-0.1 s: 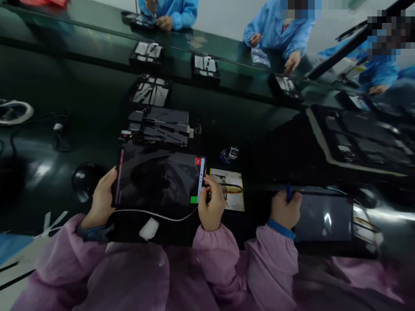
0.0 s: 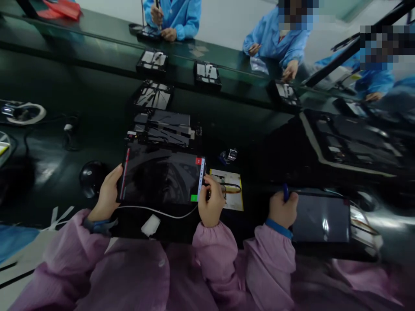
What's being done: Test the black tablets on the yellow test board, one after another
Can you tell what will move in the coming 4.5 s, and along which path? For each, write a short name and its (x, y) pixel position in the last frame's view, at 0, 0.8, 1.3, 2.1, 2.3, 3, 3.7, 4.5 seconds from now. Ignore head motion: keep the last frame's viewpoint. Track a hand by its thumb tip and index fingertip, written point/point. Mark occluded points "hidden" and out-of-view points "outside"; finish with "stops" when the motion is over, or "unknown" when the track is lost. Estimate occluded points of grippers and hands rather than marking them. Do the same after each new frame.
right hand: (206, 187)/(204, 178) (204, 183)/(205, 174) (203, 181)/(205, 173) (202, 181)/(204, 173) (202, 181)/(204, 173) (196, 187)/(199, 171) (199, 189)/(201, 173) (204, 185)/(204, 174)

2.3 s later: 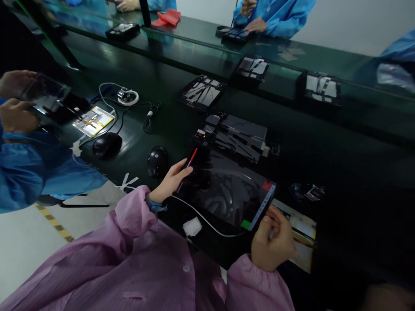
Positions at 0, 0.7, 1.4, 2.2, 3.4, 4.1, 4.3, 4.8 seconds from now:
right hand: (267, 216)/(270, 206) (256, 218)/(266, 202) (259, 222)/(269, 205) (267, 221)/(271, 208) (225, 237)/(228, 225) (222, 230)/(224, 219) (218, 229)/(219, 217) (216, 228)/(217, 216)

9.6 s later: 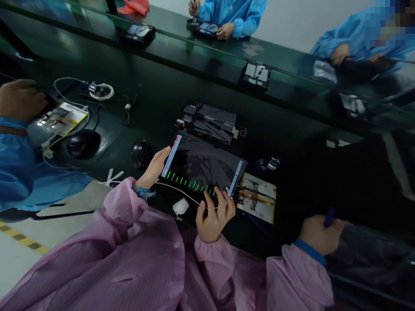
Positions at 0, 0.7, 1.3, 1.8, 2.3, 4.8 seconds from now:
black tablet with ribbon cable: (203, 168) (197, 172) (197, 171) (199, 171) (193, 172) (193, 170)
left hand: (170, 147)/(174, 150) (170, 152)/(171, 155) (171, 152)/(172, 155) (171, 151)/(169, 152) (170, 155)/(168, 149) (235, 186)/(239, 187)
right hand: (204, 201)/(205, 193) (277, 197)/(270, 192) (265, 194)/(262, 188) unknown

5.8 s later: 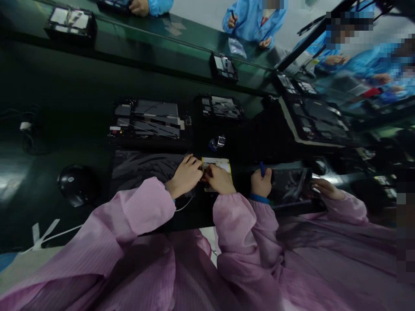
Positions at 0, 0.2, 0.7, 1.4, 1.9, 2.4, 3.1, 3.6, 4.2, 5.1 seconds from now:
left hand: (197, 173)/(200, 175) (197, 174)/(201, 175) (198, 174)/(201, 175) (199, 174)/(201, 177) (199, 173)/(202, 176) (199, 173)/(202, 174) (198, 173)/(205, 169) (197, 171)/(206, 168) (203, 173)/(207, 170) (211, 187)/(209, 188)
right hand: (243, 165)/(246, 162) (240, 164)/(244, 162) (208, 171)/(207, 174) (207, 175)/(207, 176) (209, 174)/(207, 177) (208, 174)/(208, 176) (212, 173)/(209, 174) (222, 181)/(220, 179) (227, 194)/(223, 187) (226, 198)/(222, 198)

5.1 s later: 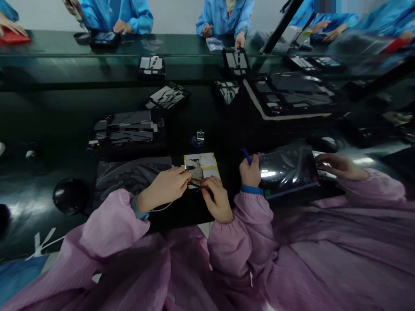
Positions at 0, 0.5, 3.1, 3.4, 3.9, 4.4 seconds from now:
black tablet with ribbon cable: (133, 181) (133, 181) (124, 182) (117, 182) (119, 187) (119, 187)
left hand: (187, 180)/(188, 182) (191, 185)/(195, 186) (139, 226)/(139, 207) (141, 195)/(143, 192) (123, 190)/(101, 179) (135, 208)/(140, 195)
right hand: (204, 189)/(200, 190) (198, 187)/(195, 187) (147, 179)/(154, 183) (173, 163)/(170, 158) unknown

